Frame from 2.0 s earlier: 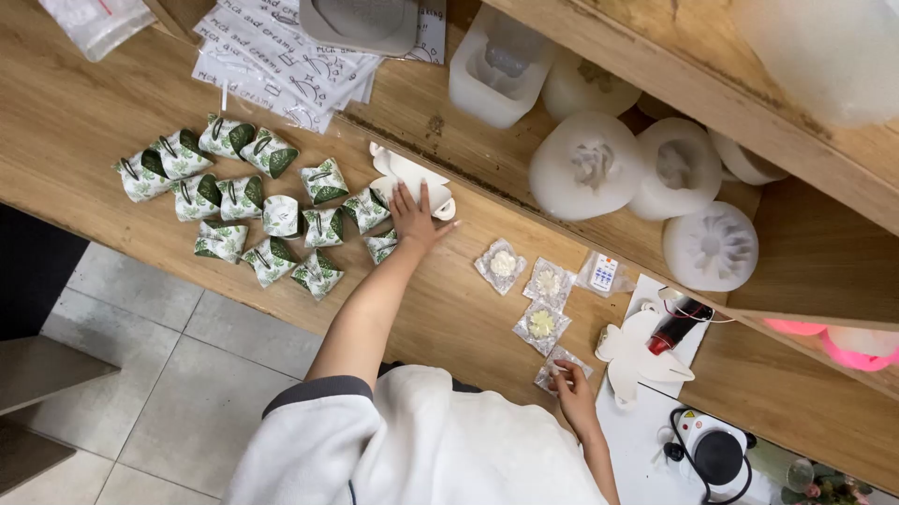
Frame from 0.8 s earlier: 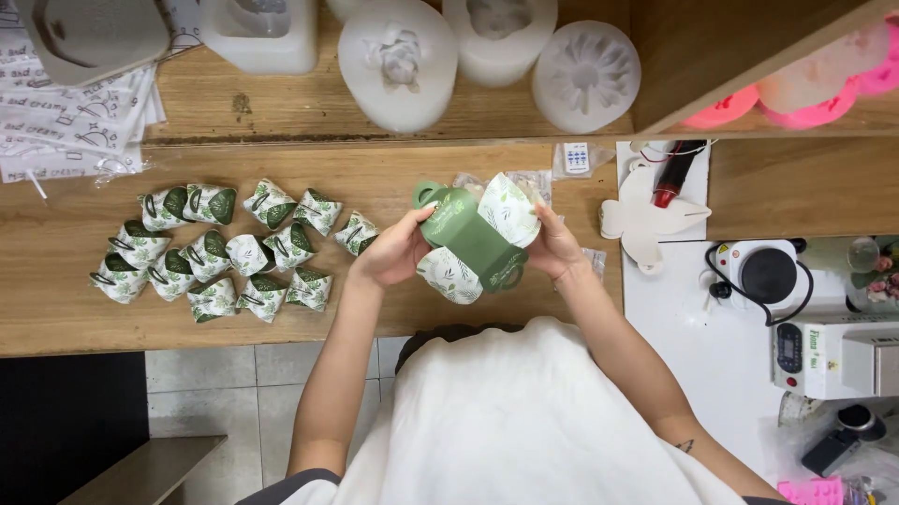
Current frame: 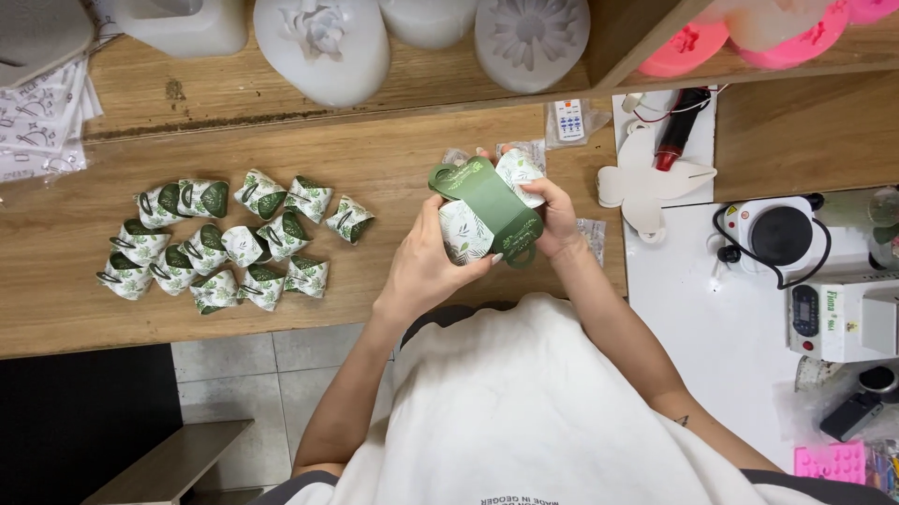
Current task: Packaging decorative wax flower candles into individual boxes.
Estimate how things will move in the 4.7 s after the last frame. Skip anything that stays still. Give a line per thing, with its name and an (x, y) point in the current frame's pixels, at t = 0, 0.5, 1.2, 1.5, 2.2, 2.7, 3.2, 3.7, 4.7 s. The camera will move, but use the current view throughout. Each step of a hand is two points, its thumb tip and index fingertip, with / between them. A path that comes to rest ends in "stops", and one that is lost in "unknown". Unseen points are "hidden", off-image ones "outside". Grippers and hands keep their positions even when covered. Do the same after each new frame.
stack of unfolded petal-shaped boxes: (490, 208) (497, 227) (506, 218) (509, 216) (508, 221) (494, 227) (472, 225) (469, 226) (378, 147)
left hand: (495, 257)/(449, 193) (469, 260)/(480, 266) (467, 252)/(473, 258) (470, 252)/(475, 254) (463, 259)/(475, 248) (441, 219)/(463, 219) (446, 212)/(450, 172) (436, 194)/(433, 161) (388, 197)/(400, 146)
right hand: (525, 182)/(500, 149) (517, 183)/(497, 150) (536, 181)/(536, 128) (549, 165)/(536, 129) (549, 172)/(537, 132) (525, 174)/(502, 146) (498, 247)/(482, 241) (497, 246)/(484, 250) (544, 233)/(542, 215)

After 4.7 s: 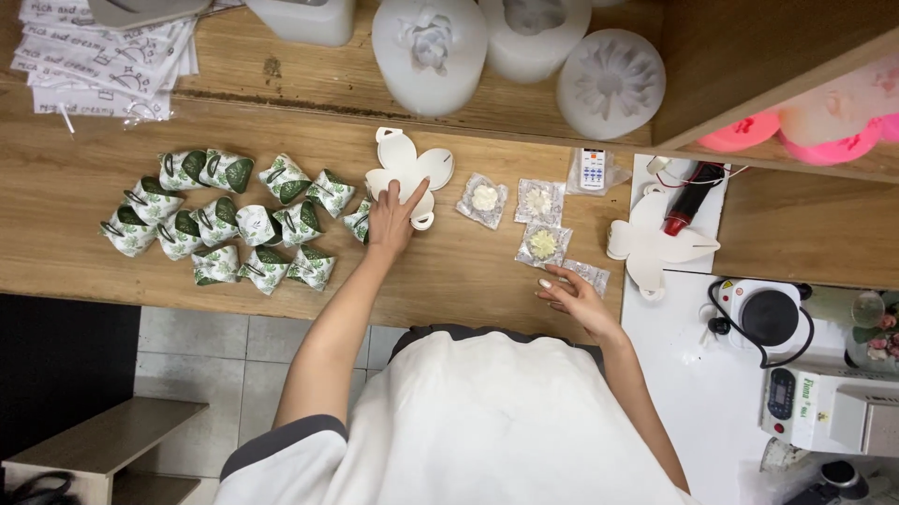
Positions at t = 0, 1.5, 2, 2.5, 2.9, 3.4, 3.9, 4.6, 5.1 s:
green and white leaf-print box: (360, 220) (434, 266) (429, 258) (458, 277) (484, 293) (494, 287) (493, 291) (462, 283) (453, 278)
left hand: (403, 222)/(426, 177) (426, 279)/(439, 234) (438, 325)/(432, 335) (452, 305)/(452, 306) (474, 287)/(467, 285) (489, 279)/(486, 281) (484, 292)/(478, 289) (471, 286)/(461, 271) (458, 269)/(453, 286)
right hand: (549, 285)/(549, 267) (473, 286)/(452, 261) (448, 266)/(418, 266) (474, 281)/(471, 271) (493, 298)/(496, 285) (499, 293)/(504, 285) (500, 300)/(494, 292) (484, 297)/(490, 282) (483, 279)/(485, 275)

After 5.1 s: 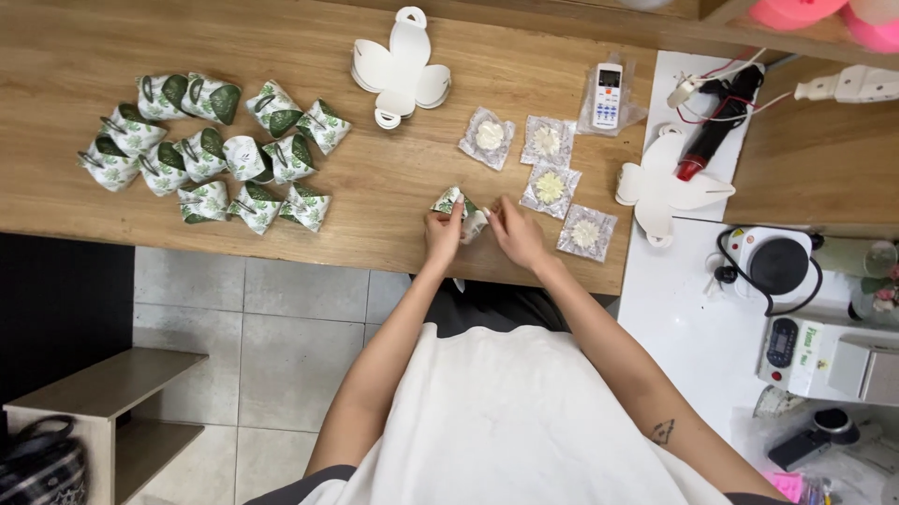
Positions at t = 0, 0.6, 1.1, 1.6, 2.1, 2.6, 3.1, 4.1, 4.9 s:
left hand: (462, 204)/(456, 222) (485, 257)/(488, 232) (507, 245)/(507, 249) (450, 200)/(452, 209) (455, 203)/(454, 207) (446, 203)/(457, 215) (442, 201)/(457, 214) (469, 208)/(472, 221) (472, 213)/(470, 216)
right hand: (490, 215)/(493, 210) (475, 207)/(458, 185) (474, 193)/(467, 189) (474, 211)/(471, 200) (468, 214)/(470, 210) (471, 218)/(468, 211) (467, 215)/(468, 207) (485, 220)/(485, 211) (486, 217)/(489, 210)

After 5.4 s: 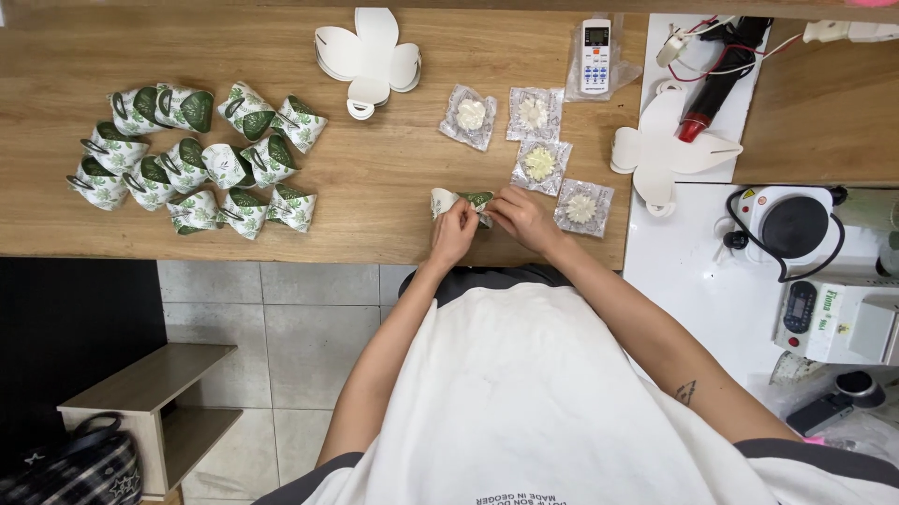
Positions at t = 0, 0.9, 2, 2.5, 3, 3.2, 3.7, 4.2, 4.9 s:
green and white leaf-print box: (462, 206) (463, 206) (455, 214) (447, 195) (447, 195) (447, 195) (457, 198) (456, 202) (446, 190)
wax flower candle in clear wrapper: hidden hidden (465, 219) (479, 191) (502, 192) (501, 203) (535, 219) stops
left hand: (473, 208)/(468, 213) (463, 199)/(464, 209) (474, 253)/(447, 180) (476, 213)/(456, 169) (495, 227)/(483, 166) (491, 235)/(483, 181) (437, 215)/(423, 201) (459, 238)/(431, 199) (440, 219)/(391, 168)
right hand: (490, 215)/(490, 208) (480, 225)/(480, 201) (472, 216)/(480, 212) (507, 183)/(511, 176) (521, 167)/(518, 178) (520, 180)/(513, 189) (556, 197)/(552, 205) (475, 223)/(487, 187) (508, 214)/(497, 184)

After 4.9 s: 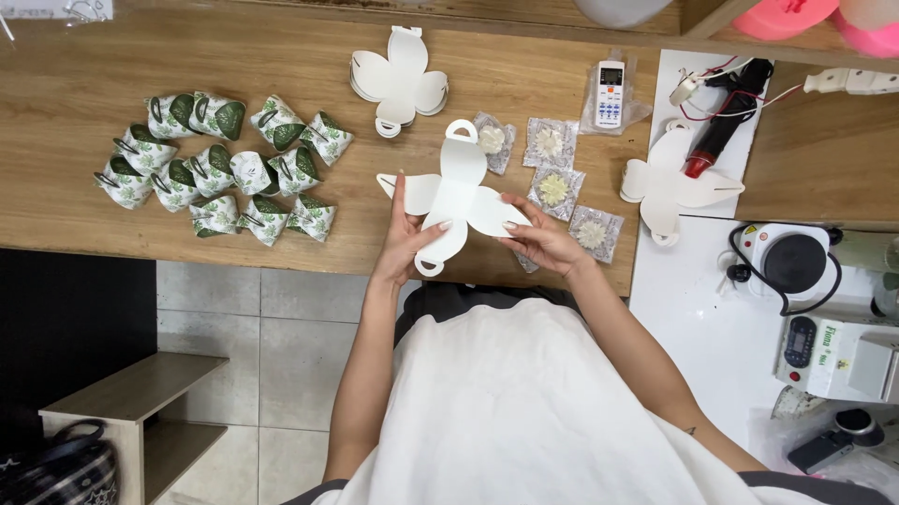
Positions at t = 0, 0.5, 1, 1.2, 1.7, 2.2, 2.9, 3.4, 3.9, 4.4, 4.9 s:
stack of unfolded petal-shaped boxes: (399, 81) (399, 81) (399, 81) (399, 81) (399, 81) (399, 81) (398, 60) (411, 56) (333, 40) (143, 36) (128, 51)
green and white leaf-print box: (452, 199) (484, 233) (501, 224) (481, 199) (413, 73) (405, 79) hidden hidden hidden hidden hidden
left hand: (444, 227)/(400, 176) (470, 263)/(435, 174) (490, 265)/(438, 168) (473, 237)/(424, 164) (414, 97)/(360, 36) (396, 87)/(370, 64) (393, 60)/(386, 52) (417, 89)/(415, 94) (339, 76)/(349, 81) (165, 73)/(174, 76) (155, 82)/(160, 90)
right hand: (510, 227)/(501, 198) (516, 199)/(509, 179) (533, 185)/(514, 185) (544, 180)/(524, 169) (570, 192)/(549, 193) (589, 185)/(570, 188) (581, 181)/(568, 183) (586, 191)/(574, 190) (567, 208)/(556, 208) (475, 174)/(473, 169) (419, 198)/(425, 195)

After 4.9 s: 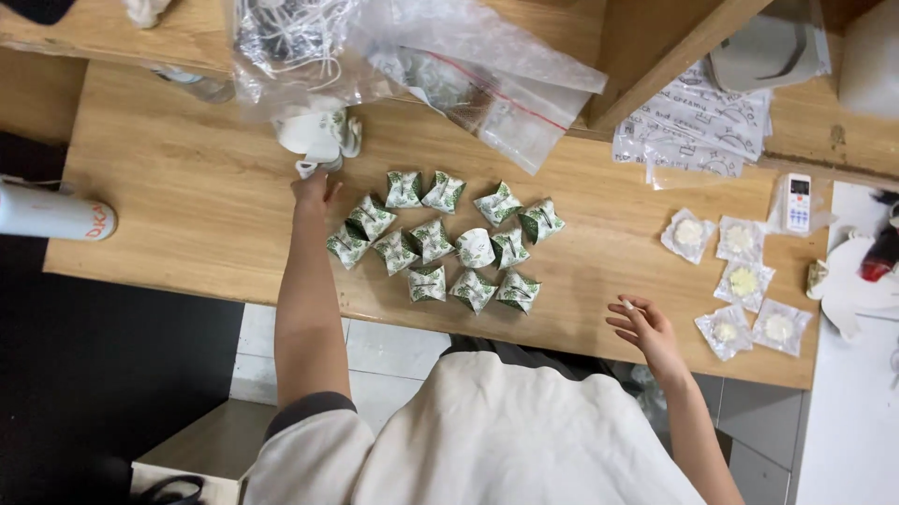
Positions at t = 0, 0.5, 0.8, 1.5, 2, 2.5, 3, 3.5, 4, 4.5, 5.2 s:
green and white leaf-print box: (541, 220) (541, 220) (605, 214) (714, 305) (713, 301) (705, 303) (726, 304) (753, 302) (741, 302) (740, 304) (707, 299)
left hand: (328, 162)/(322, 168) (547, 221)/(528, 175) (555, 233)/(592, 180) (621, 304)/(663, 279) (631, 303)/(614, 300) (627, 290)/(616, 293) (648, 295)/(640, 298) (672, 299)/(667, 271) (639, 300)/(639, 275) (672, 326)/(672, 321) (636, 308)/(632, 288)
right hand: (632, 305)/(622, 299) (614, 307)/(606, 298) (653, 325)/(642, 314) (709, 315)/(701, 299) (669, 306)/(667, 296) (656, 306)/(659, 304) (666, 306)/(670, 301) (670, 303)/(672, 294) (686, 311)/(681, 307) (673, 288)/(677, 289) (667, 298)/(670, 293)

